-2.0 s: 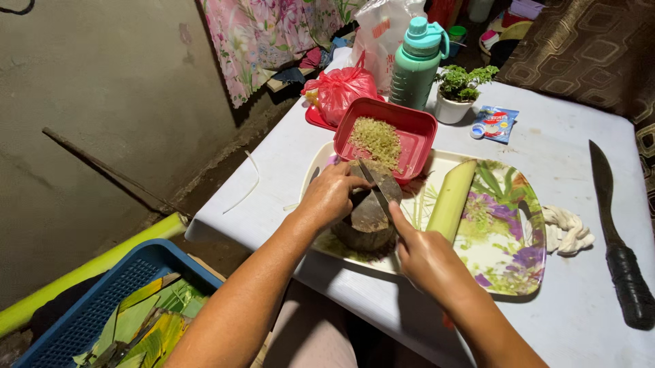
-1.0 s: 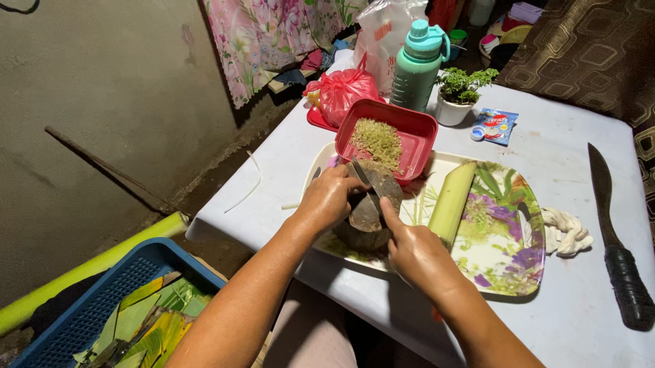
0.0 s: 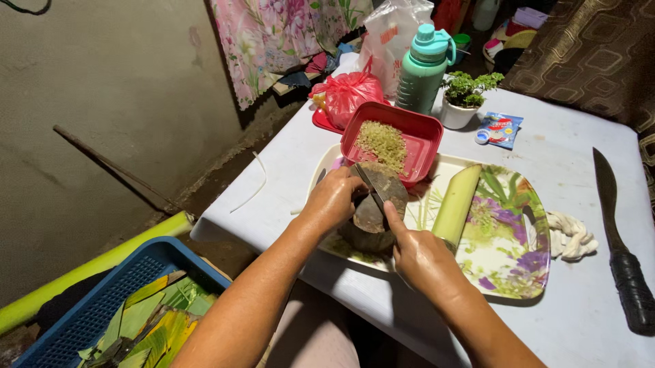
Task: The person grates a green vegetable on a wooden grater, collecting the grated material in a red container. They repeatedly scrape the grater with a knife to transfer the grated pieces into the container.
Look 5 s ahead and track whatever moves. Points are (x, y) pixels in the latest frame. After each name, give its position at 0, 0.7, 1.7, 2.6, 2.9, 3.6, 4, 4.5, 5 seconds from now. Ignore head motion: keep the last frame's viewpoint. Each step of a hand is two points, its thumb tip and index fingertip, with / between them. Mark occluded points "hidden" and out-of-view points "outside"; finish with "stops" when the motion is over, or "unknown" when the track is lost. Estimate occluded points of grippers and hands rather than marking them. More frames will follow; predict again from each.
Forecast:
knife with orange handle: (381, 206) (384, 211) (381, 205) (378, 206) (397, 217) (385, 210) (389, 216) (385, 209) (390, 213)
left hand: (354, 197)/(364, 189) (354, 195)/(365, 187) (353, 196)/(366, 189) (356, 197)/(366, 190) (357, 195)/(363, 189) (361, 193)/(363, 188) (363, 190)/(363, 187) (357, 193)/(364, 186) (354, 183)/(361, 174)
right hand: (402, 247)/(390, 200) (405, 252)/(394, 207) (396, 242)/(388, 199) (392, 241)/(385, 197) (413, 255)/(402, 205) (400, 246)/(391, 202) (406, 254)/(397, 208) (401, 244)/(392, 201) (408, 249)/(396, 201)

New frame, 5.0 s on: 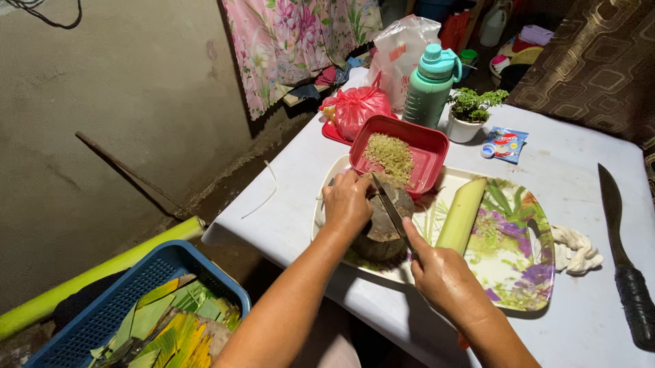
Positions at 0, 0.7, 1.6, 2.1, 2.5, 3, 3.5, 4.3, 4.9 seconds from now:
knife with orange handle: (399, 225) (387, 211) (386, 211) (390, 220) (388, 216) (393, 219) (396, 222) (387, 213) (382, 211)
right hand: (416, 261)/(405, 214) (399, 241)/(392, 202) (398, 246)/(394, 203) (408, 255)/(397, 210) (403, 249)/(395, 208) (411, 251)/(399, 211) (414, 257)/(406, 216) (402, 248)/(393, 206) (397, 244)/(388, 205)

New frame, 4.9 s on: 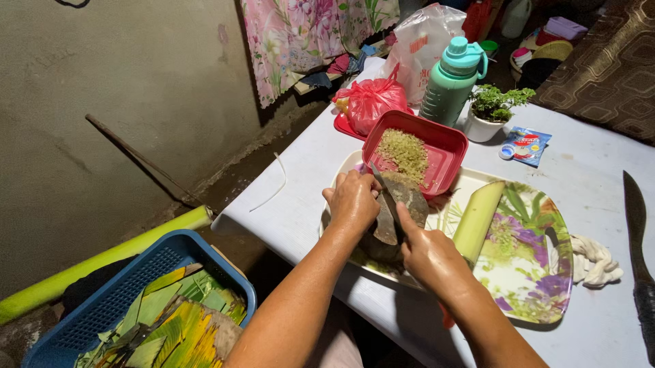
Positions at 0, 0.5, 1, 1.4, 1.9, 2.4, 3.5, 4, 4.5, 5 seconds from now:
knife with orange handle: (393, 211) (409, 223) (396, 218) (406, 218) (391, 210) (400, 226) (405, 225) (391, 207) (403, 222) (399, 213)
right hand: (408, 245)/(400, 205) (426, 262)/(417, 216) (411, 254)/(404, 210) (420, 252)/(414, 208) (404, 244)/(398, 201) (419, 263)/(408, 215) (423, 264)/(409, 218) (406, 241)/(399, 199) (421, 260)/(410, 216) (414, 246)/(407, 204)

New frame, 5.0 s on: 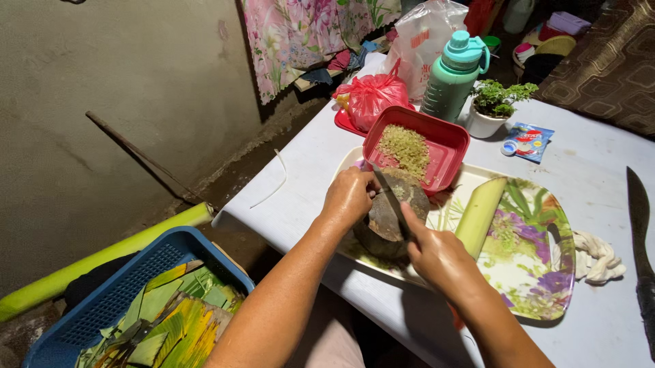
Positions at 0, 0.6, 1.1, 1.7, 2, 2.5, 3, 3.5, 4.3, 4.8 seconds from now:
right hand: (413, 244)/(406, 202) (403, 242)/(396, 198) (419, 254)/(408, 210) (419, 245)/(410, 204) (417, 253)/(405, 209) (421, 246)/(412, 203) (409, 242)/(401, 198) (408, 232)/(398, 189) (406, 237)/(399, 191) (408, 249)/(400, 202)

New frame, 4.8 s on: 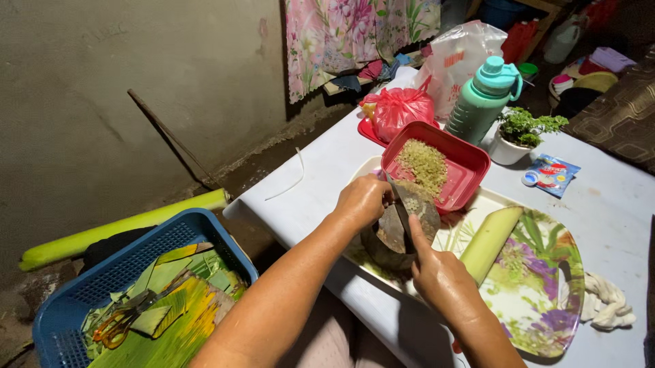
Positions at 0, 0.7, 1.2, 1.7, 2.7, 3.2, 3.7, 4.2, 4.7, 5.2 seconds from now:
right hand: (416, 263)/(416, 215) (419, 262)/(419, 213) (418, 249)/(414, 205) (417, 265)/(415, 214) (416, 252)/(413, 206) (418, 268)/(419, 217) (423, 263)/(424, 212) (417, 248)/(412, 204) (416, 269)/(418, 219) (415, 262)/(421, 213)

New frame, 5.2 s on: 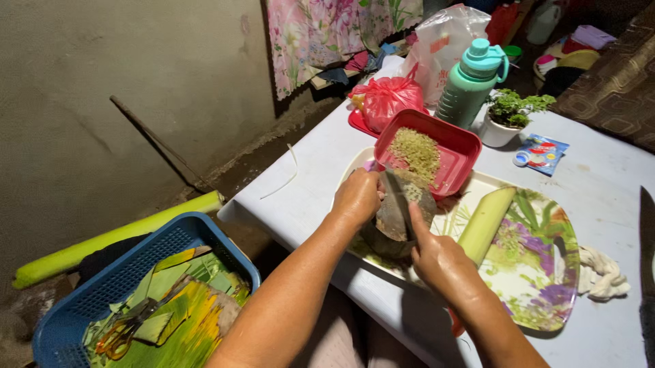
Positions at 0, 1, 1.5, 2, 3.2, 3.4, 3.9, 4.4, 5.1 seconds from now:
knife with orange handle: (404, 212) (427, 225) (435, 234) (452, 249) (413, 219) (426, 200) (443, 185) (457, 200) (519, 256)
small heap of chopped vegetable bits: (412, 192) (412, 192) (412, 192) (412, 192) (401, 172) (414, 158) hidden hidden hidden
left hand: (381, 195)/(377, 189) (381, 185)/(384, 184) (407, 171)/(416, 175) (375, 189)/(381, 183) (400, 180)/(398, 163) (408, 161)/(412, 145) (404, 168)/(437, 157) (407, 160)/(431, 143) (479, 177)/(495, 159)
right hand: (414, 250)/(416, 201) (428, 237)/(431, 200) (436, 238)/(435, 206) (453, 256)/(457, 226) (415, 224)/(419, 196) (426, 202)/(432, 176) (450, 179)/(440, 165) (466, 189)/(453, 180) (510, 260)/(521, 235)

